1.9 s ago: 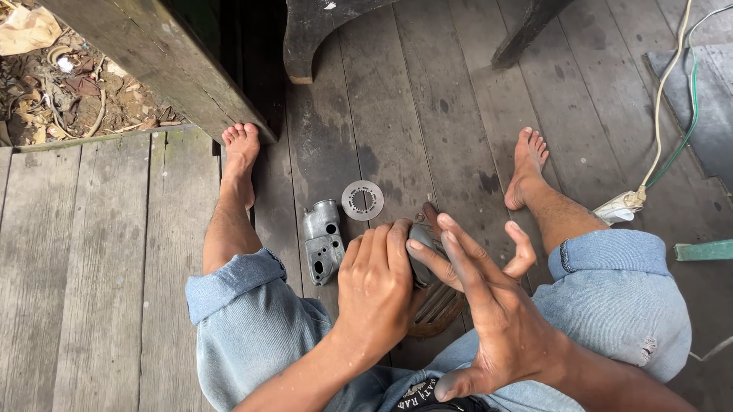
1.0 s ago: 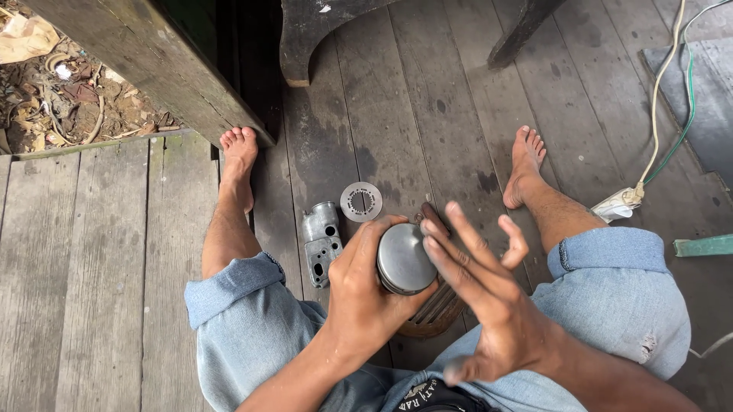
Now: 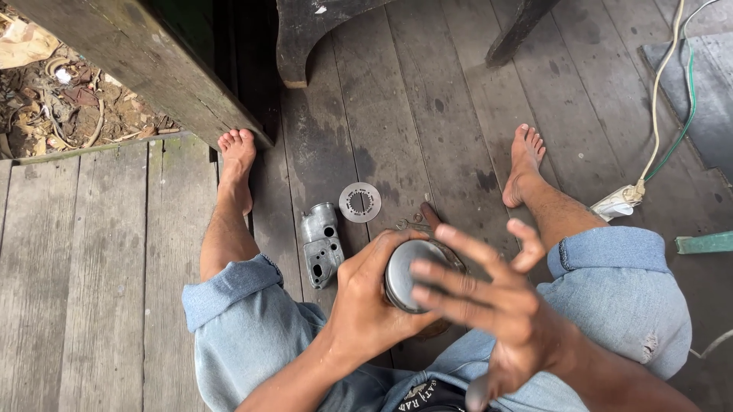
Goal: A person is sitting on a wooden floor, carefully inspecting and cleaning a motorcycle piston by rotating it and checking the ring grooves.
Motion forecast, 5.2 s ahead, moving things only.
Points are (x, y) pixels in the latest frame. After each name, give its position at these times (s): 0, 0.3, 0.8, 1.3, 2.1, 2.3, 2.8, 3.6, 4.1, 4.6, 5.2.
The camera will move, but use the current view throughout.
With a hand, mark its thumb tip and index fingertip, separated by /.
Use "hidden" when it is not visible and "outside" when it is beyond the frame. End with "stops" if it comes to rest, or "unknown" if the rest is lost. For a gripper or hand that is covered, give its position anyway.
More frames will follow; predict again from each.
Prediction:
silver metal piston: (413, 276) (417, 277) (421, 275) (421, 271) (410, 273) (408, 271) (409, 265) (403, 258) stops
left hand: (441, 306)/(422, 237) (437, 299)/(420, 234) (432, 286)/(416, 229) (430, 285)/(416, 231) (435, 291)/(409, 229) (435, 296)/(411, 231) (434, 283)/(407, 226) (432, 273)/(402, 222) (430, 277)/(404, 222) (432, 278)/(408, 225) (432, 281)/(412, 227)
right hand: (478, 409)/(409, 297) (481, 384)/(420, 265) (464, 396)/(416, 263) (448, 404)/(408, 282) (473, 399)/(419, 284) (471, 403)/(417, 286) (468, 382)/(426, 260) (453, 371)/(423, 252) (453, 367)/(425, 251) stops

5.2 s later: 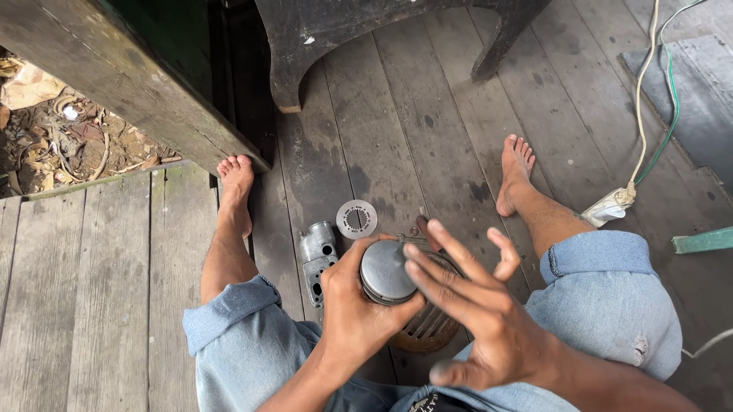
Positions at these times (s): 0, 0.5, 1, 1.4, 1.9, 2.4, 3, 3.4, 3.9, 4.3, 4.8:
right hand: (438, 371)/(407, 267) (444, 376)/(407, 271) (443, 385)/(402, 280) (448, 369)/(405, 276) (447, 364)/(406, 275) (447, 363)/(409, 269) (439, 379)/(406, 278) (438, 369)/(409, 268) (441, 370)/(410, 268) (437, 391)/(404, 286) (442, 394)/(404, 286)

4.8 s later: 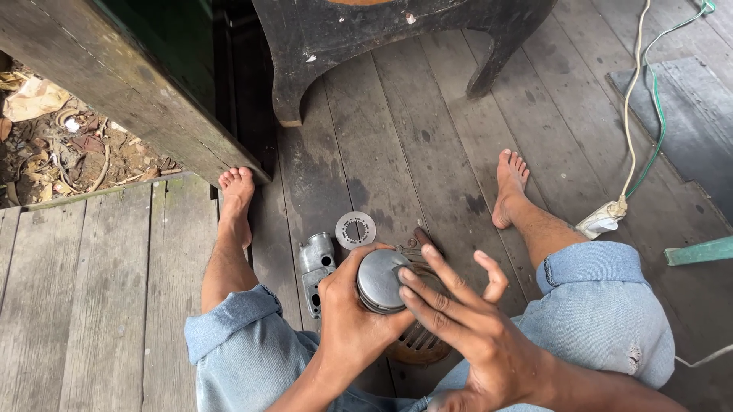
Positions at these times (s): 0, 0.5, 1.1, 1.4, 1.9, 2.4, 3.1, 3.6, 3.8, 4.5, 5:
right hand: (438, 401)/(401, 295) (438, 403)/(402, 294) (441, 393)/(404, 284) (439, 400)/(407, 283) (439, 397)/(407, 282) (440, 396)/(408, 281) (441, 378)/(411, 273) (439, 384)/(409, 277) (436, 396)/(406, 288) (447, 402)/(406, 292) (444, 399)/(409, 288)

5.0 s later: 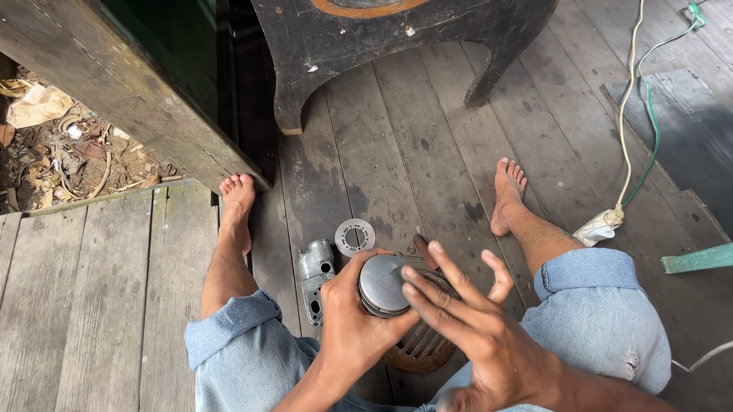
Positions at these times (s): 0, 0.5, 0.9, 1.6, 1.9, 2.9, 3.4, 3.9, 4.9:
silver metal piston: (387, 285) (388, 285) (407, 299) (420, 311) (428, 320) stops
left hand: (422, 303)/(395, 257) (422, 303)/(395, 257) (437, 323)/(416, 269) (442, 332)/(423, 276) (451, 336)/(433, 284) (456, 353)/(434, 288) (452, 341)/(435, 287) (451, 340)/(434, 288) (443, 342)/(433, 283)
right hand: (441, 398)/(407, 290) (443, 388)/(407, 290) (432, 327)/(433, 316) (428, 338)/(425, 245) (428, 343)/(431, 237) (421, 365)/(433, 247) (426, 347)/(437, 238) (441, 327)/(454, 232) (423, 347)/(433, 243)

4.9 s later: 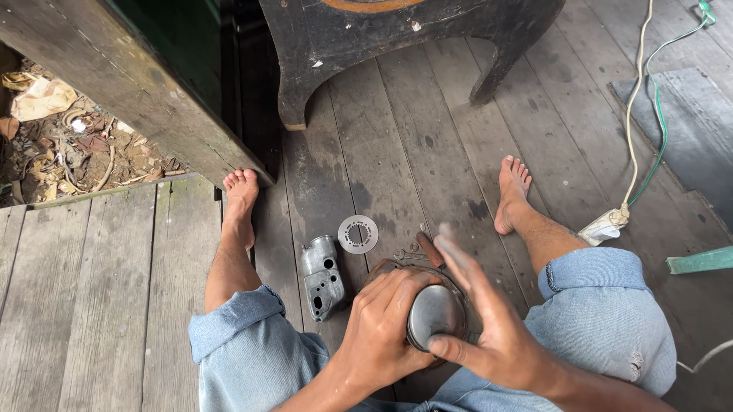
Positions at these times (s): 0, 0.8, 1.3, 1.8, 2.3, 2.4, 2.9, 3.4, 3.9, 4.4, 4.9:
left hand: (447, 340)/(437, 282) (454, 342)/(437, 282) (455, 341)/(437, 283) (456, 338)/(438, 284) (453, 333)/(437, 282) (457, 343)/(435, 282) (453, 336)/(439, 283) (453, 336)/(438, 282) (450, 339)/(436, 283) (461, 355)/(437, 284) (452, 338)/(438, 282)
right hand: (427, 346)/(438, 242) (425, 359)/(441, 242) (428, 348)/(449, 237) (434, 343)/(460, 233) (437, 338)/(460, 231) (425, 358)/(450, 238) (438, 328)/(460, 231) (437, 333)/(462, 228) (427, 348)/(448, 236) (423, 363)/(440, 243) (437, 334)/(457, 229)

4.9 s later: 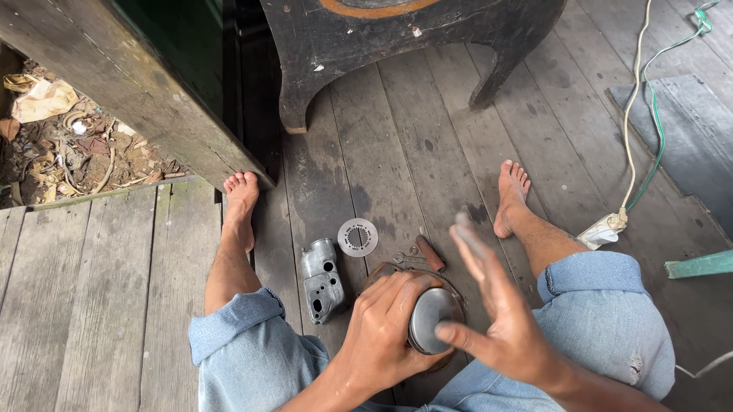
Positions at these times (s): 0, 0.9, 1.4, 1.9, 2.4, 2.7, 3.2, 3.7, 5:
right hand: (438, 335)/(458, 231) (426, 353)/(442, 244) (429, 348)/(449, 240) (434, 339)/(456, 234) (437, 334)/(458, 234) (435, 336)/(457, 233) (439, 333)/(463, 229) (427, 352)/(446, 241) (425, 357)/(442, 246)

